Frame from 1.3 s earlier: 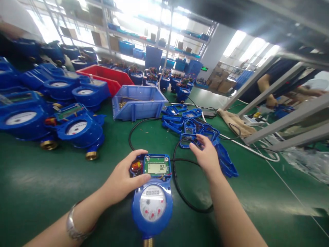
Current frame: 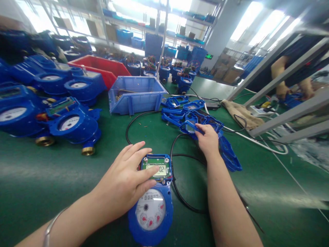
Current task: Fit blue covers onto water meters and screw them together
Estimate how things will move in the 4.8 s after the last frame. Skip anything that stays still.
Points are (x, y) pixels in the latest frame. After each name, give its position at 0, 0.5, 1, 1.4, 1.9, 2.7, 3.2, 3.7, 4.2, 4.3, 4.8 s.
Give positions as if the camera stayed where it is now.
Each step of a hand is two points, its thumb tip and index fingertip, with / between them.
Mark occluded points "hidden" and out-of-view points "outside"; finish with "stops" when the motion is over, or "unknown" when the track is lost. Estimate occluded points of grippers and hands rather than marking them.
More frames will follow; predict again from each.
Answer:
blue meter cover with clear window: (191, 128) (185, 140) (164, 157) (171, 144) (172, 146) (173, 146) (177, 142) (175, 134) (162, 145) (147, 134) (158, 157)
left hand: (151, 175)/(157, 169) (158, 145)/(157, 120) (161, 148)/(156, 133) (110, 106)/(110, 125) (179, 178)/(162, 131) (170, 170)/(158, 136) (149, 157)/(155, 166) (191, 189)/(186, 163) (163, 169)/(165, 162) (143, 153)/(141, 140) (116, 138)/(124, 136)
right hand: (196, 131)/(194, 124) (198, 135)/(201, 130) (178, 153)/(177, 152) (184, 139)/(186, 137) (184, 139)/(185, 138) (190, 141)/(190, 139) (195, 138)/(196, 137) (194, 139)/(194, 137) (199, 190)/(201, 128) (148, 201)/(191, 121) (156, 174)/(157, 137)

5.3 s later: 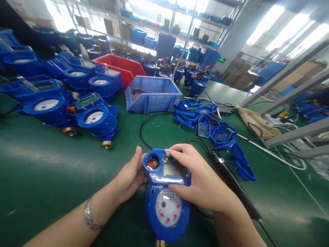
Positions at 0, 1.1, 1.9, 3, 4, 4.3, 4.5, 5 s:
blue water meter with brass fittings: (167, 197) (168, 199) (167, 199) (166, 174) (162, 170) (163, 177) (162, 171) (161, 177)
blue meter cover with clear window: (167, 167) (167, 168) (166, 167) (159, 167) (156, 161) (159, 203) (157, 196) (152, 206)
left hand: (143, 145)/(160, 157) (167, 176)/(164, 158) (166, 177)/(163, 158) (154, 180)/(155, 131) (151, 177)/(151, 126) (141, 177)/(153, 162) (140, 167)/(140, 139) (151, 164)/(159, 170)
right hand: (172, 181)/(163, 154) (181, 148)/(172, 148) (177, 151)/(168, 157) (204, 152)/(176, 132) (171, 170)/(171, 125) (173, 187)/(175, 157) (172, 185)/(180, 161) (165, 222)/(173, 187)

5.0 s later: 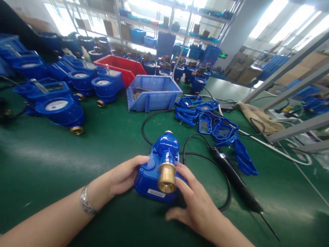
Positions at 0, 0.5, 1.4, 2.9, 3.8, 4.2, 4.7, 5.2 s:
blue water meter with brass fittings: (162, 170) (158, 171) (148, 161) (150, 161) (150, 162) (150, 163) (150, 153) (152, 151)
blue meter cover with clear window: (154, 197) (147, 196) (146, 185) (151, 184) (150, 187) (147, 188) hidden hidden
left hand: (153, 158)/(160, 165) (152, 170)/(159, 168) (141, 152)/(147, 161) (143, 154)/(150, 160) (144, 156)/(147, 161) (143, 153)/(147, 162) (141, 151)/(150, 158) (143, 153)/(151, 156)
right hand: (167, 213)/(174, 179) (161, 175)/(161, 174) (161, 118)/(154, 119) (172, 146)/(166, 147) (175, 177)/(179, 181) (176, 183)/(176, 176) (139, 88)/(141, 87) unknown

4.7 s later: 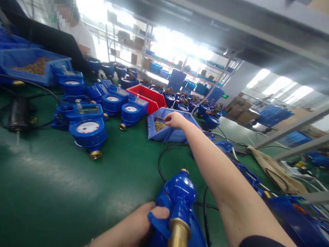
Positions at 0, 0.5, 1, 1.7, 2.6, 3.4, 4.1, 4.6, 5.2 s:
blue water meter with brass fittings: (177, 211) (177, 204) (175, 208) (176, 223) (176, 226) (177, 225) (175, 222) (177, 225) (179, 228)
black corded electric screwdriver: outside outside outside outside outside outside outside outside (255, 242)
handful of small brass screws: hidden hidden (162, 124) (182, 160) stops
left hand: (170, 209)/(174, 215) (170, 209)/(172, 209) (171, 208)/(173, 209) (171, 212)/(174, 217) (170, 212)/(171, 219) (170, 213)/(174, 220) (170, 212)/(174, 219) (173, 213)/(175, 221) (173, 219)/(174, 227)

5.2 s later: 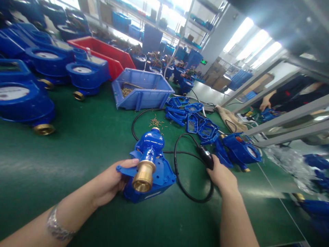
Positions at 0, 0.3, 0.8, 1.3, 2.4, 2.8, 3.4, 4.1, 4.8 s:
blue water meter with brass fittings: (149, 166) (150, 169) (151, 168) (151, 168) (153, 170) (152, 172) (154, 174) (155, 175) (151, 174)
blue meter cover with clear window: (149, 195) (155, 198) hidden hidden hidden hidden hidden hidden (126, 222)
black corded electric screwdriver: (210, 163) (241, 157) (242, 133) (220, 115) (206, 125) (258, 145) (243, 160) (234, 169) (249, 174)
left hand: (143, 161)/(145, 167) (145, 164)/(147, 170) (146, 163)/(153, 166) (145, 161)/(153, 163) (150, 170)/(153, 164) (150, 170)/(154, 167) (148, 171)/(151, 165) (150, 172)/(149, 166) (149, 170)/(151, 166)
right hand: (210, 167)/(212, 156) (230, 161)/(240, 150) (234, 130)/(242, 120) (194, 127)/(201, 112) (182, 136)/(189, 121) (234, 148)/(245, 126) (211, 167)/(218, 151) (211, 171)/(216, 155) (211, 208)/(205, 167)

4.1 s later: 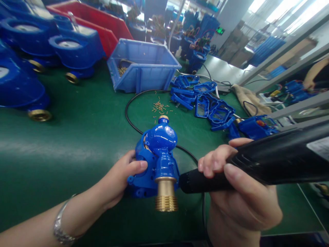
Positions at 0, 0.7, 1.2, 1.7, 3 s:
blue water meter with brass fittings: (158, 163) (154, 161) (154, 161) (155, 161) (154, 155)
black corded electric screwdriver: (267, 163) hidden (219, 196) hidden hidden
left hand: (150, 161)/(152, 154) (148, 159)/(154, 154) (146, 162)/(152, 152) (147, 161)/(152, 151) (137, 137)/(138, 155)
right hand: (229, 165)/(238, 144) (230, 224)/(225, 164) (214, 226)/(185, 193) unknown

